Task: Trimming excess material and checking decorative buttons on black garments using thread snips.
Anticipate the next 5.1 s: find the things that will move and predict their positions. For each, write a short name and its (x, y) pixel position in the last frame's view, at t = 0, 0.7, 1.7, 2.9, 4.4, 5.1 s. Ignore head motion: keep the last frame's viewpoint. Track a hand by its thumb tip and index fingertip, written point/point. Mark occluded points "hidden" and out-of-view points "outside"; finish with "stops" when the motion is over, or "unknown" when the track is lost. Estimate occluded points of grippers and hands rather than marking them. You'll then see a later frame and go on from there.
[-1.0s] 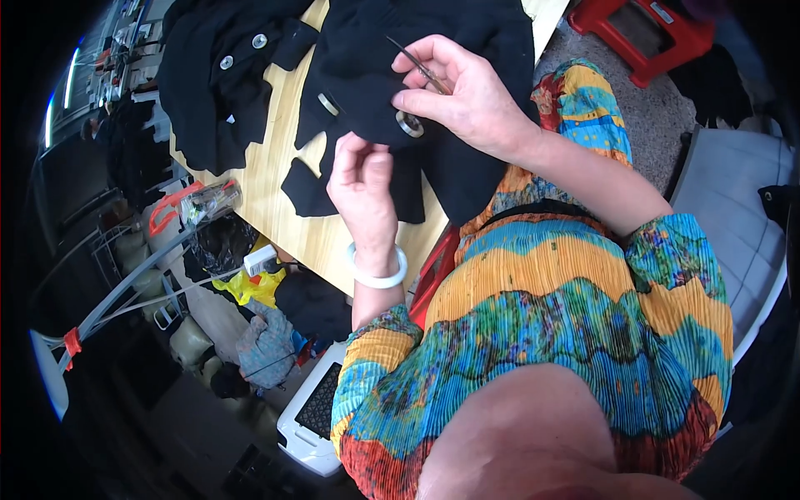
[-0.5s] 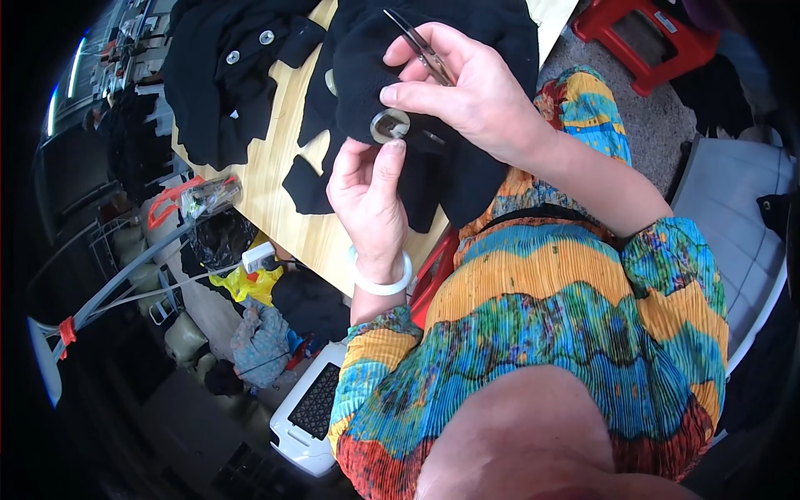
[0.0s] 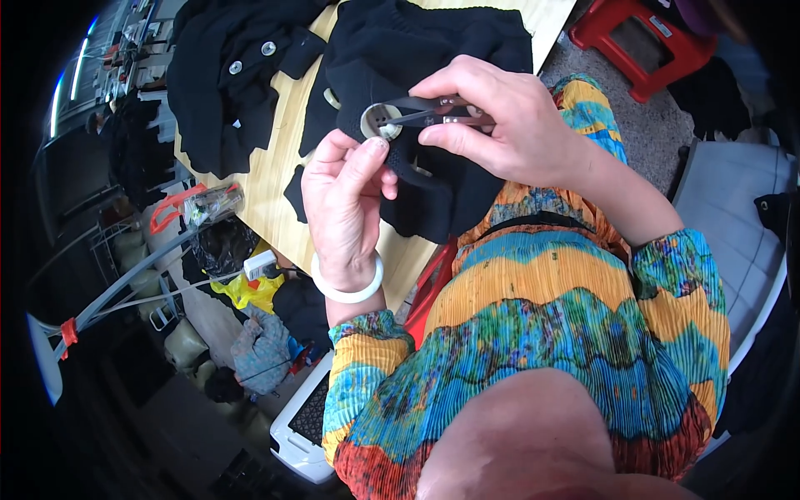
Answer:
metal thread snips: (435, 112) (439, 110) (442, 98) (487, 61) (474, 88) (447, 133)
left hand: (373, 139)/(369, 137) (375, 138)/(376, 134) (370, 130)/(378, 126) (377, 138)/(392, 115) (357, 138)/(372, 109) (339, 152)/(362, 115)
right hand: (429, 132)/(430, 95) (430, 133)/(436, 102) (433, 118)/(436, 93) (455, 80)/(448, 59) (461, 105)/(460, 86) (439, 163)/(439, 123)

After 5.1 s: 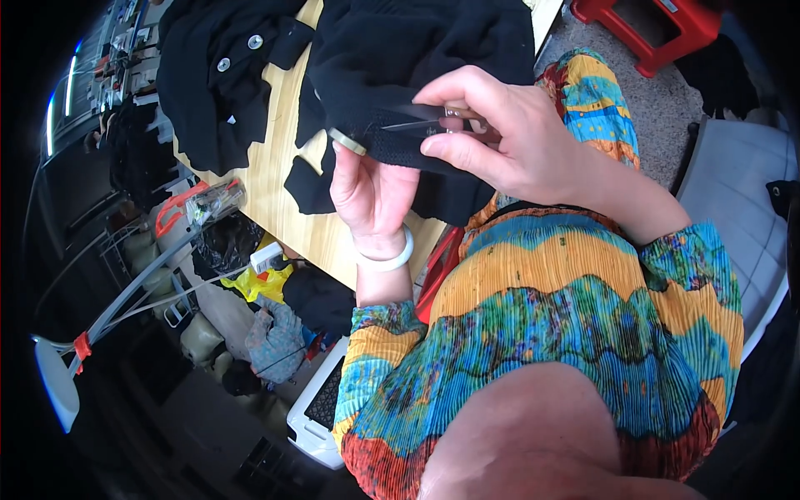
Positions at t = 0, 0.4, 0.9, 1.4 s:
metal thread snips: (440, 119) (426, 137) (426, 135) (431, 73)
left hand: (329, 146)/(349, 106) (340, 149)/(349, 116) (347, 147)/(354, 127) (346, 149)/(358, 99)
right hand: (433, 152)/(431, 109) (429, 161)/(435, 133) (424, 156)/(428, 132) (422, 98)/(428, 77)

